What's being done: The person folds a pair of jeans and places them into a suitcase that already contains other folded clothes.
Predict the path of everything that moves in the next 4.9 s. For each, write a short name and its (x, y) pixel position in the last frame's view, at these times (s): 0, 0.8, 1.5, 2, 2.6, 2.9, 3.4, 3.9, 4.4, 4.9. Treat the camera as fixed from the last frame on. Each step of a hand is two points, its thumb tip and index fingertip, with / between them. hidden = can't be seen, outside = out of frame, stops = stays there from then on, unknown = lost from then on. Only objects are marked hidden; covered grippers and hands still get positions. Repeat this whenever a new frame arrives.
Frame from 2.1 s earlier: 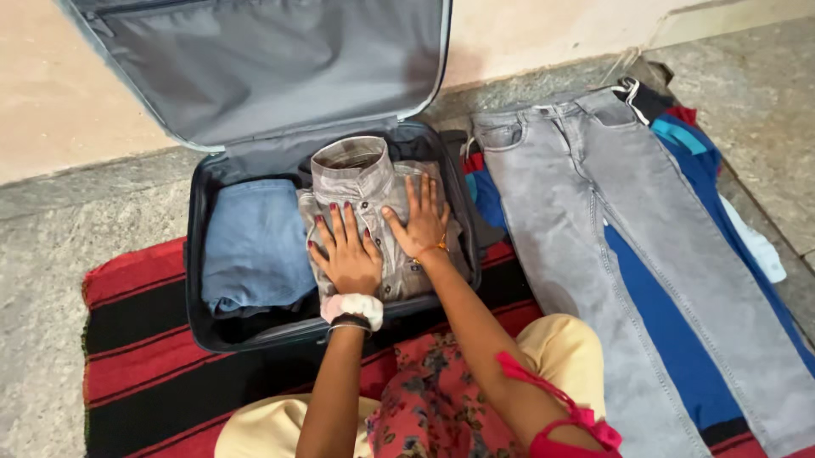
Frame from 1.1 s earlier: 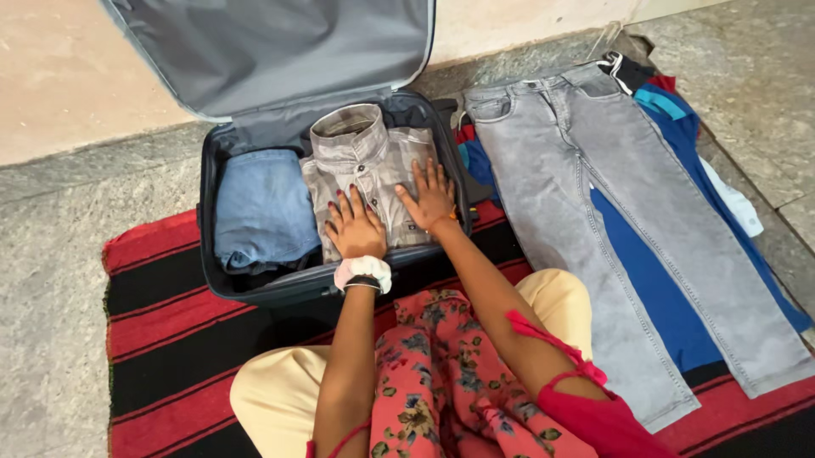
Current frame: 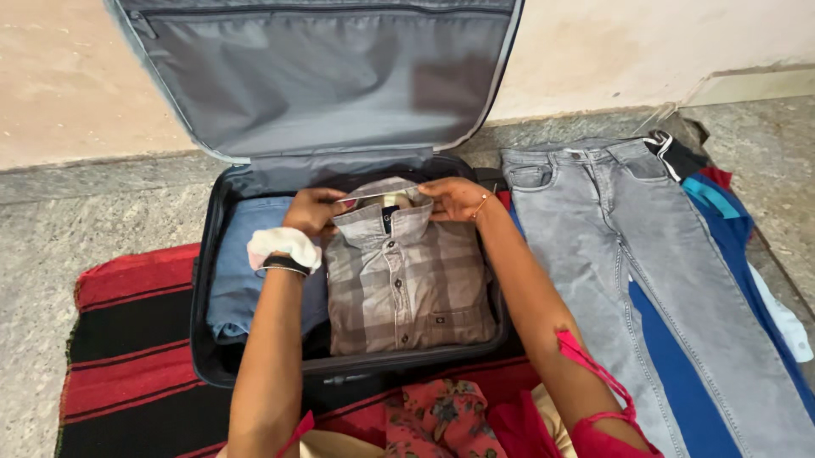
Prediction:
left hand: (348, 203)/(348, 196) (359, 205)/(342, 198) (329, 228)/(336, 228) (341, 216)/(338, 216) (355, 200)/(360, 206) (345, 194)/(359, 200) (341, 229)/(343, 227) (334, 239)/(338, 237) (342, 231)/(351, 227) (345, 237)/(354, 231)
right hand: (423, 186)/(413, 190) (405, 177)/(399, 176) (443, 206)/(439, 203) (417, 201)/(424, 201) (404, 190)/(414, 203) (409, 180)/(399, 196) (429, 213)/(427, 211) (445, 221)/(441, 220) (422, 212)/(432, 228) (443, 241)/(439, 228)

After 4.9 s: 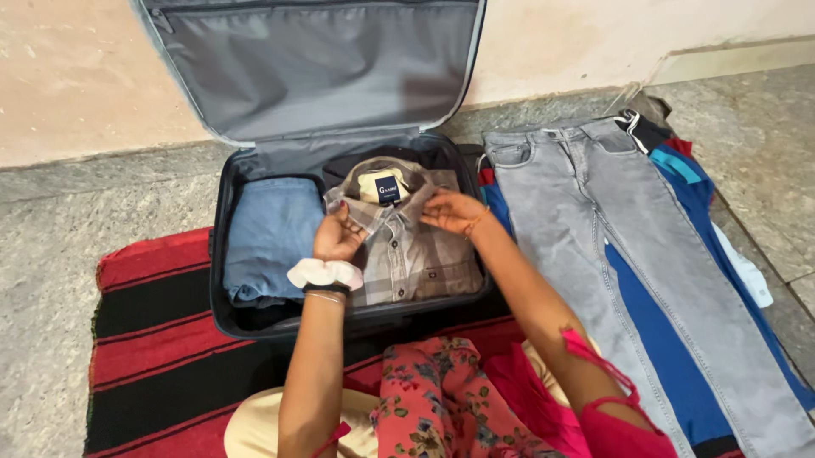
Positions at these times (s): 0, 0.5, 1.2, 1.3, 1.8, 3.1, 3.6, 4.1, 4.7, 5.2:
grey jeans: (602, 229) (602, 229) (602, 229) (602, 229) (602, 229) (602, 229) (602, 229) (602, 229) (602, 230) (631, 255)
left hand: (345, 205)/(353, 199) (339, 201)/(352, 196) (355, 187)/(343, 181) (351, 190)/(342, 183) (393, 217)/(374, 189) (387, 237)/(365, 214) (396, 270)/(370, 245) stops
right hand: (432, 203)/(428, 191) (431, 182)/(419, 189) (407, 173)/(413, 157) (416, 175)/(421, 163) (401, 207)/(399, 183) (403, 224)/(423, 199) (404, 260)/(420, 224) (437, 284)/(435, 265) (541, 290)/(545, 265) (620, 326)/(605, 292)

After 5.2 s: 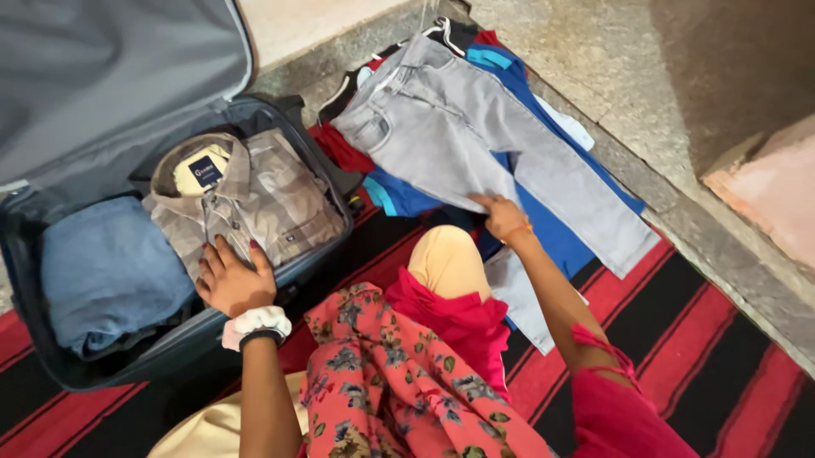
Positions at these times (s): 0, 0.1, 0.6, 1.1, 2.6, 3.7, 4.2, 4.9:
grey jeans: (484, 153) (490, 160) (488, 187) (480, 172) (478, 183) stops
left hand: (253, 246)/(215, 236) (253, 245)/(215, 235) (253, 245)/(219, 228) (432, 176)/(437, 160) (456, 162)/(440, 166) (456, 167)/(438, 169) (446, 167)/(446, 161) (443, 161)/(450, 157)
right hand: (491, 219)/(470, 195) (505, 244)/(484, 220) (497, 261)/(490, 247) (454, 160)/(455, 162) stops

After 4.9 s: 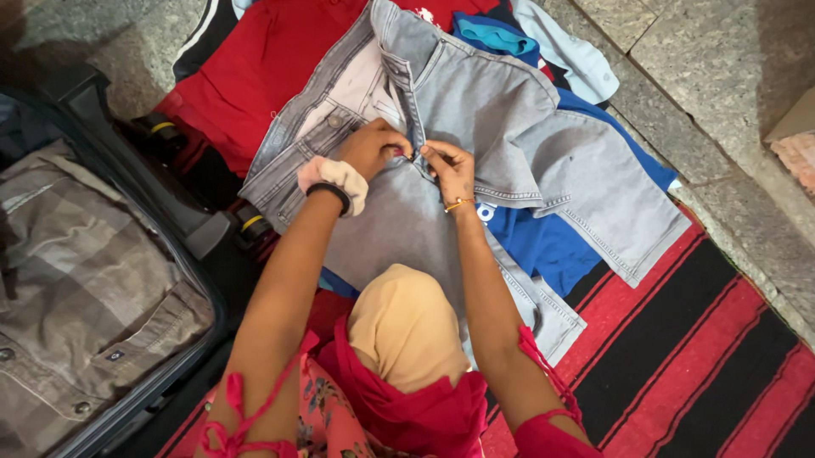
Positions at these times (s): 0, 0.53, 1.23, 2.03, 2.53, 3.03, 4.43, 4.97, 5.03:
left hand: (400, 155)/(409, 148) (407, 155)/(410, 156) (401, 161)/(413, 154) (406, 155)/(408, 152) (409, 163)/(405, 156) (397, 150)/(401, 139) (293, 92)/(284, 80) (329, 136)/(318, 120) (329, 142)/(319, 128)
right hand: (423, 150)/(421, 145) (424, 153)/(421, 146) (422, 151)/(420, 145) (422, 152)/(420, 147) (422, 155)/(419, 148) (402, 176)/(411, 146) (408, 167)/(417, 159) (362, 104)/(368, 100) (379, 100)/(384, 105)

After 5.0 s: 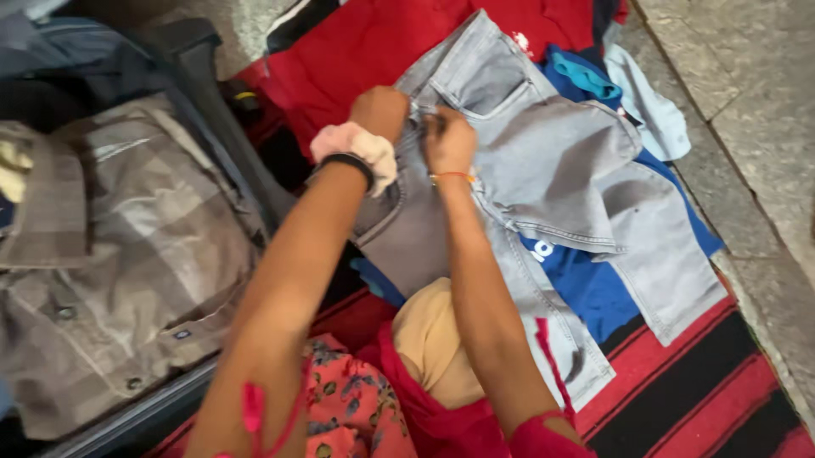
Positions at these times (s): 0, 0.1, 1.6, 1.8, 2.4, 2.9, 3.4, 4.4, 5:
left hand: (387, 141)/(380, 122) (386, 146)/(378, 131) (428, 131)/(432, 116) (432, 142)/(423, 116) (405, 133)/(392, 109) (407, 135)/(400, 111) (412, 126)/(403, 103) (417, 132)/(403, 133) (418, 128)/(414, 127)
right hand: (429, 118)/(434, 115) (444, 118)/(447, 122) (441, 138)/(442, 128) (437, 139)/(434, 130) (424, 148)/(425, 137) (429, 145)/(428, 134) (426, 143)/(428, 134) (424, 144)/(420, 142) (428, 140)/(430, 132)

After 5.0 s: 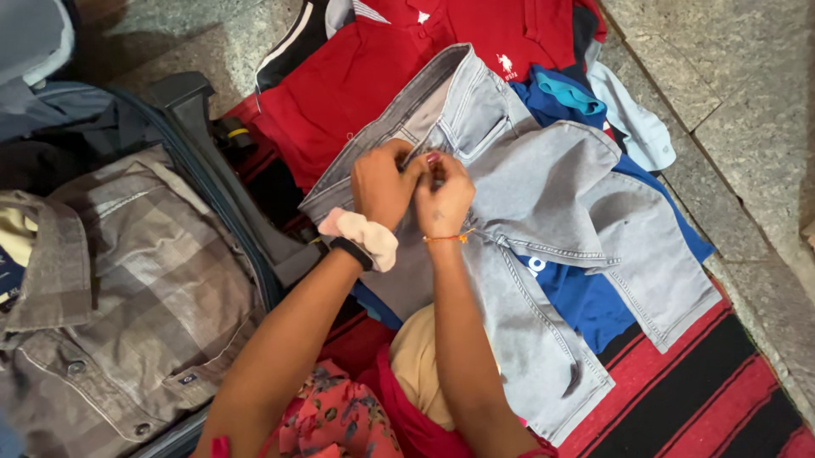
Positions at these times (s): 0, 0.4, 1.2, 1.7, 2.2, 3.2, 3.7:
grey jeans: (488, 229) (486, 226) (488, 228) (480, 237) (484, 238) outside outside
left hand: (415, 153)/(411, 153) (417, 148)/(415, 147) (419, 145)/(421, 145) (375, 188)/(354, 156) (355, 207)/(350, 200) (374, 315)/(377, 292) outside
right hand: (426, 164)/(428, 156) (433, 159)/(432, 154) (438, 156)/(440, 142) (461, 128)/(500, 89) (488, 149)/(502, 116) outside (389, 302)/(390, 261)

